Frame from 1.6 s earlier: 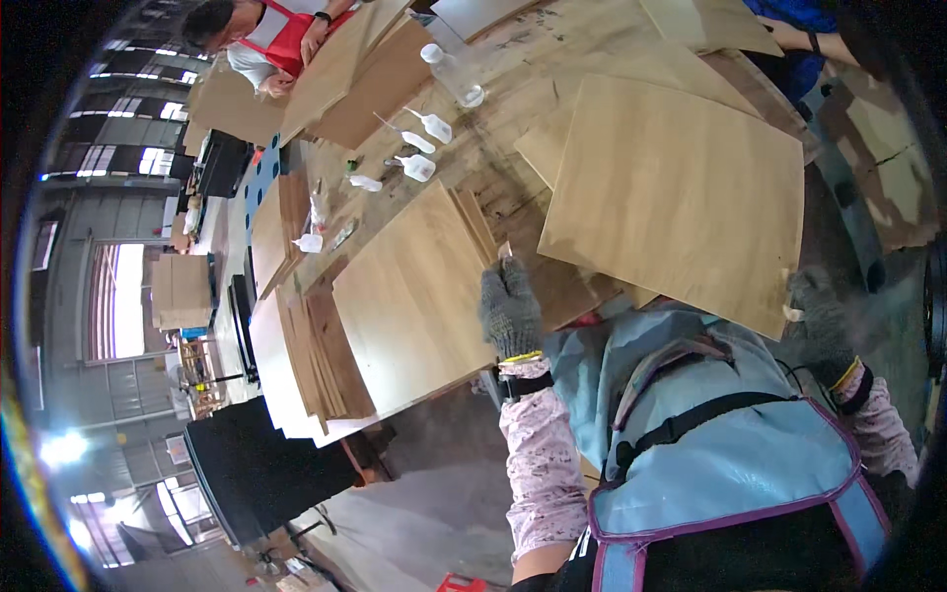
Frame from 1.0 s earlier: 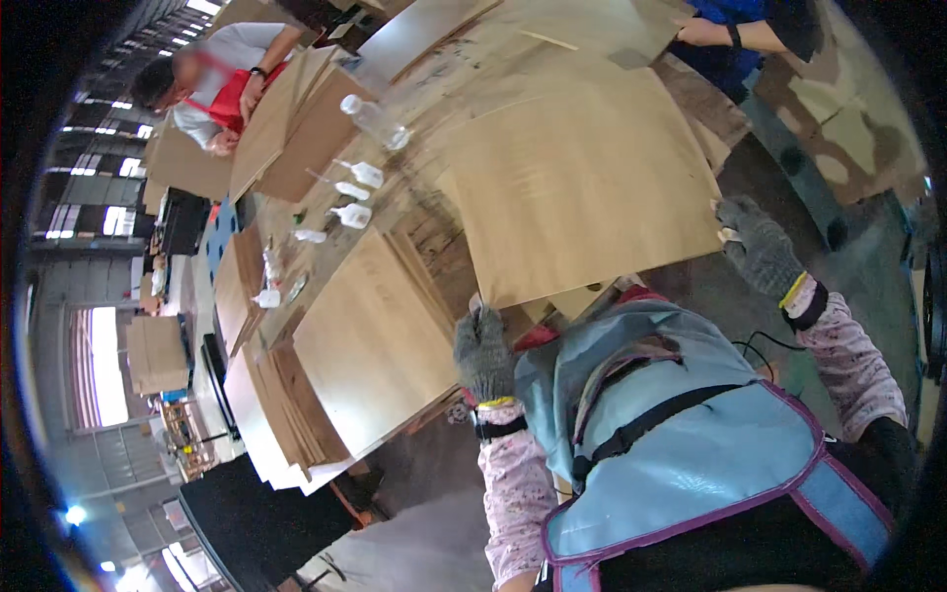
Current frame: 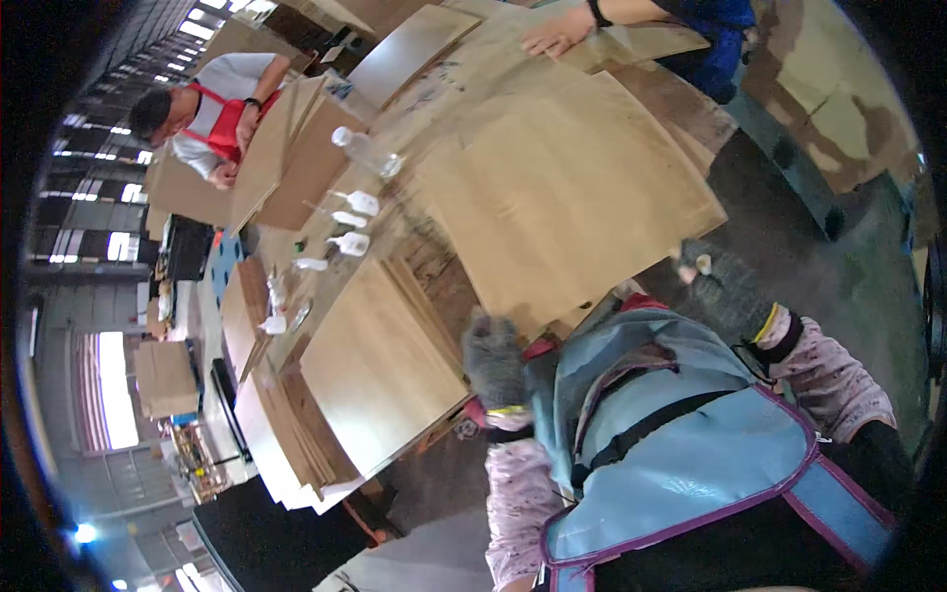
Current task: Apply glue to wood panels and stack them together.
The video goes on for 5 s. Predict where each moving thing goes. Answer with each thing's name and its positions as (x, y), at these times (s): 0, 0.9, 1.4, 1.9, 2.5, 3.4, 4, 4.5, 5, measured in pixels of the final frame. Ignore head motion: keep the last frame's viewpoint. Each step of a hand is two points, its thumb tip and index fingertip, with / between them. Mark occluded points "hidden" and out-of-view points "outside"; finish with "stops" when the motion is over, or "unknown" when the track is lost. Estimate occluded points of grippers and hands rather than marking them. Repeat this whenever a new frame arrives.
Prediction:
plain wood-grain panel: (570, 203) (574, 218) (581, 222) (589, 208) (585, 217) (553, 234) stops
small metal scraper blade: (478, 314) (438, 276) (449, 277) (551, 368) (551, 365) (551, 359) (589, 363) (628, 366) (618, 376)
left hand: (502, 324)/(496, 321) (443, 280)/(446, 297) (464, 286)/(452, 288) (557, 386)/(552, 379) (517, 310)/(513, 320) (555, 375)/(554, 375) (600, 385)/(594, 370) (619, 383)/(619, 378) (604, 389)/(614, 394)
right hand: (689, 277)/(680, 265) (649, 327)/(642, 315) (665, 310)/(656, 304) (719, 181)/(712, 169) (643, 361)/(634, 345) (662, 306)/(664, 294) (638, 370)/(625, 346) stops

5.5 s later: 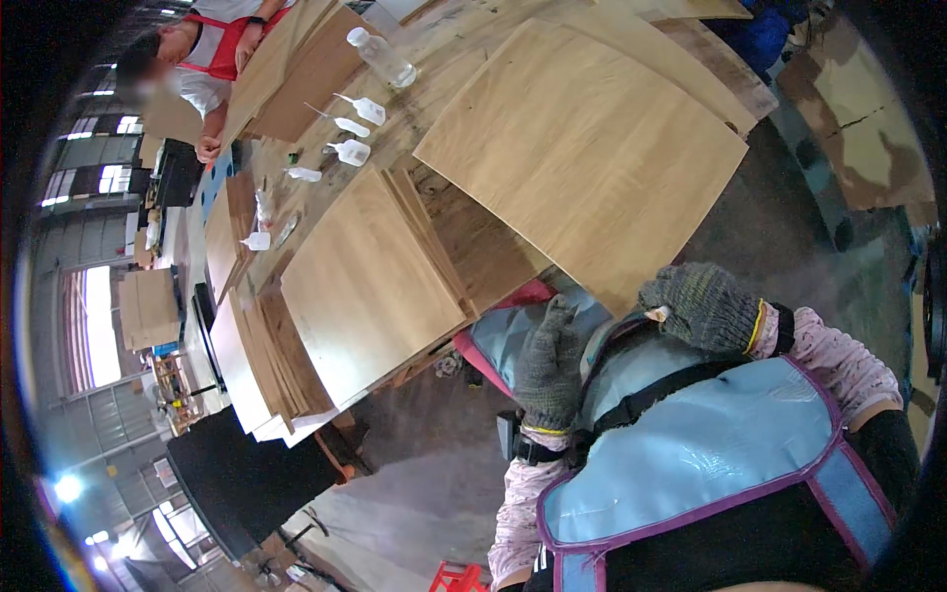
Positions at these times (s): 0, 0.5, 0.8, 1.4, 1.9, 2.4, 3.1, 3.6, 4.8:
left hand: (569, 332)/(559, 307) (576, 319)/(576, 294) (571, 306)/(579, 320) (571, 307)/(568, 297) (567, 304)/(565, 314) (580, 313)/(582, 326) (559, 299)/(559, 303) (568, 298)/(571, 303) (561, 308)/(552, 309)
right hand: (663, 321)/(658, 305) (661, 319)/(655, 302) (659, 320)/(655, 302) (659, 319)/(654, 302) (658, 318)/(655, 301) (657, 317)/(651, 299) (659, 318)/(652, 298) (656, 315)/(653, 302) (659, 290)/(650, 273)

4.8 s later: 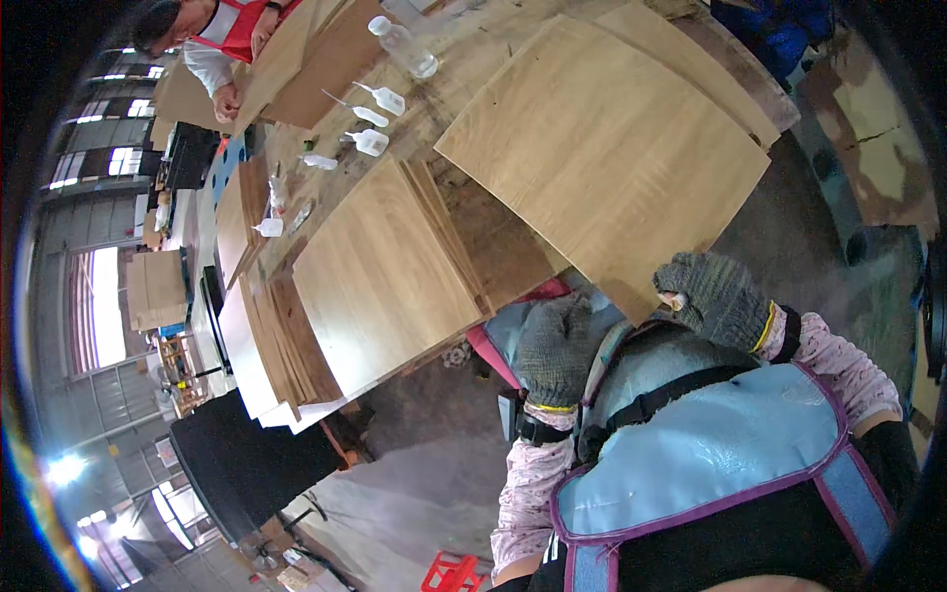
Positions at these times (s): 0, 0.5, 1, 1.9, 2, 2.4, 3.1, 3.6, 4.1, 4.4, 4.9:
plain wood-grain panel: (607, 163) (607, 159) (607, 160) (607, 149) (604, 149) (609, 147) (622, 153) (624, 150) (633, 135) (614, 148) (617, 148)
small metal scraper blade: hidden hidden hidden (464, 165) (462, 166) (455, 169) (442, 174) (519, 246) hidden hidden hidden
left hand: (577, 309)/(569, 309) (578, 305)/(568, 299) (569, 301)/(563, 302) (466, 165)/(462, 189) (442, 157)/(440, 182) (417, 160)/(433, 167) (454, 175)/(466, 181) (521, 259)/(533, 259) (512, 191)/(521, 206) (470, 185)/(490, 194) (493, 170)/(464, 170)
right hand: (677, 299)/(669, 281) (674, 300)/(667, 280) (675, 299)/(668, 278) (674, 305)/(669, 289) (674, 302)/(667, 286) (673, 303)/(666, 286) (721, 260)/(715, 250) (737, 235)/(734, 217) (740, 221)/(744, 204) (734, 219)/(738, 200) (728, 225)/(728, 204)

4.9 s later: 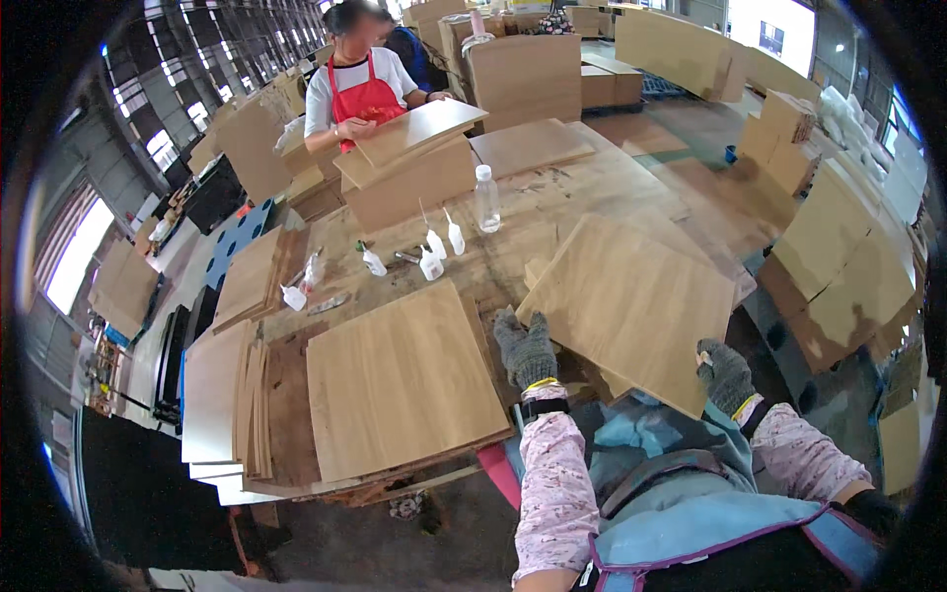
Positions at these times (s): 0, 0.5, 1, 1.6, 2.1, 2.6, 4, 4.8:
plain wood-grain panel: (630, 308) (638, 307) (640, 309) (616, 322) (416, 408) (400, 395) (386, 382) (386, 382)
wood panel with two holes: (540, 274) (540, 274) (540, 274) (540, 274) (540, 274) (540, 274) (540, 274) (630, 304)
left hand: (535, 313)/(508, 309) (511, 310)/(494, 308) (506, 313)/(488, 315) (477, 375)/(462, 378) (346, 529)/(330, 527) (351, 489)/(340, 496) (541, 461)/(528, 450) (545, 436)/(528, 418)
right hand: (704, 363)/(704, 348) (730, 361)/(724, 360) (720, 378)/(711, 371) (712, 373)/(705, 360) (513, 417)/(521, 408) (475, 421)/(482, 410) (746, 308)/(742, 297) (734, 302)/(736, 292)

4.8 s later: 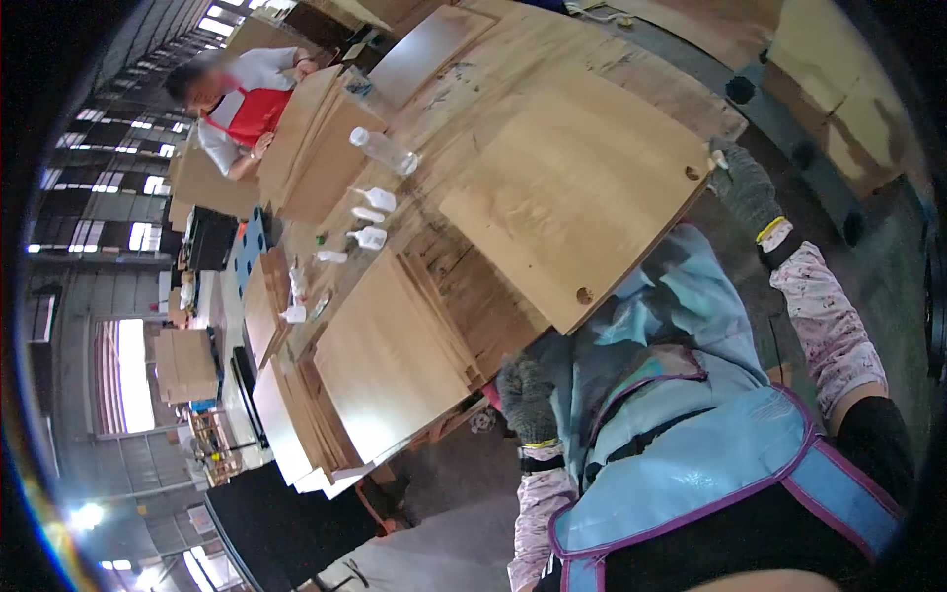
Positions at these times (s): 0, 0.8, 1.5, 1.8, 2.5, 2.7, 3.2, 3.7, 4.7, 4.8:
wood panel with two holes: (580, 200) (574, 196) (570, 204) (600, 247) (602, 219) (599, 227) (577, 212) (618, 221) (584, 199) (574, 208)
small metal scraper blade: hidden hidden (499, 305) hidden hidden hidden (443, 287) (480, 301) (565, 333) (575, 337)
left hand: (525, 373)/(506, 358) (530, 303)/(511, 292) (514, 311)/(511, 309) (554, 366)/(547, 352) (481, 280)/(481, 286) (439, 244)/(445, 256) (467, 271)/(458, 271) (567, 384)/(572, 374) (614, 364)/(606, 341) (591, 364)/(577, 337)
right hand: (717, 161)/(718, 145) (699, 200)/(697, 175) (704, 184)/(704, 169) (738, 209)/(729, 205) (679, 305)/(677, 297) (676, 302)/(676, 297) (689, 236)/(683, 238) (747, 225)/(745, 220) (692, 278)/(683, 267) (674, 291)/(666, 279)

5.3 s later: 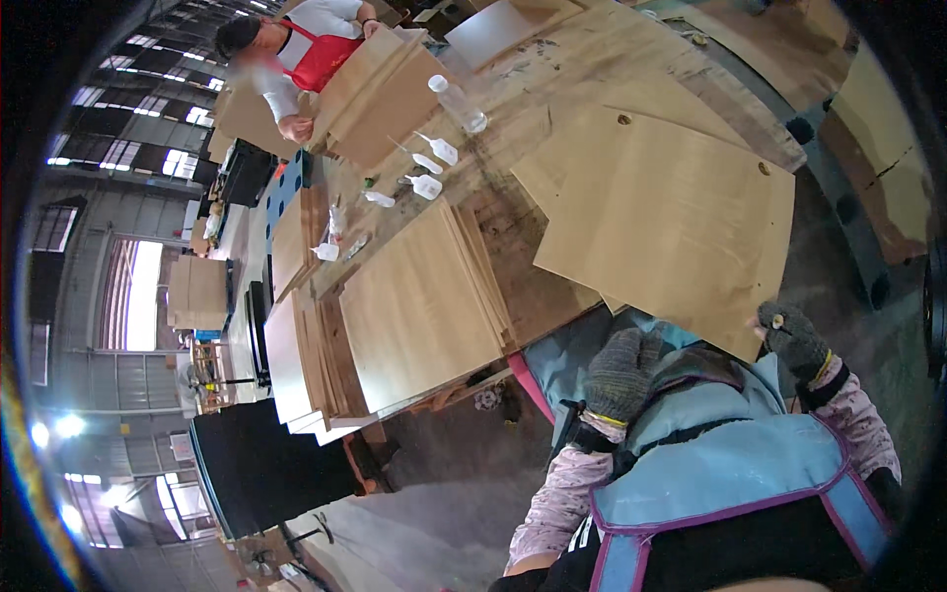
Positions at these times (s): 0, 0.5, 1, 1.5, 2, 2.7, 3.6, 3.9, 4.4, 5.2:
wood panel with two holes: (669, 225) (701, 227) (661, 221) (658, 224) (660, 217) (620, 139) (655, 206) (648, 219) (655, 208) (658, 205)
small metal scraper blade: (583, 289) (551, 260) hidden hidden hidden hidden hidden hidden hidden hidden
left hand: (648, 342)/(640, 341) (555, 269)/(556, 275) (627, 360)/(615, 350) (606, 320)/(601, 327) (505, 233)/(504, 232) (455, 190)/(452, 184) (586, 367)/(581, 346) (557, 368)/(560, 358) (572, 294)/(568, 299) (516, 190)/(505, 171)
right hand: (762, 333)/(759, 324) (809, 311)/(809, 300) (803, 205)/(797, 190) (754, 290)/(750, 273) (757, 274)/(750, 266) (757, 205)/(751, 195) (789, 252)/(783, 236) (805, 246)/(799, 230) (796, 232)/(786, 222) (794, 250)/(782, 236)

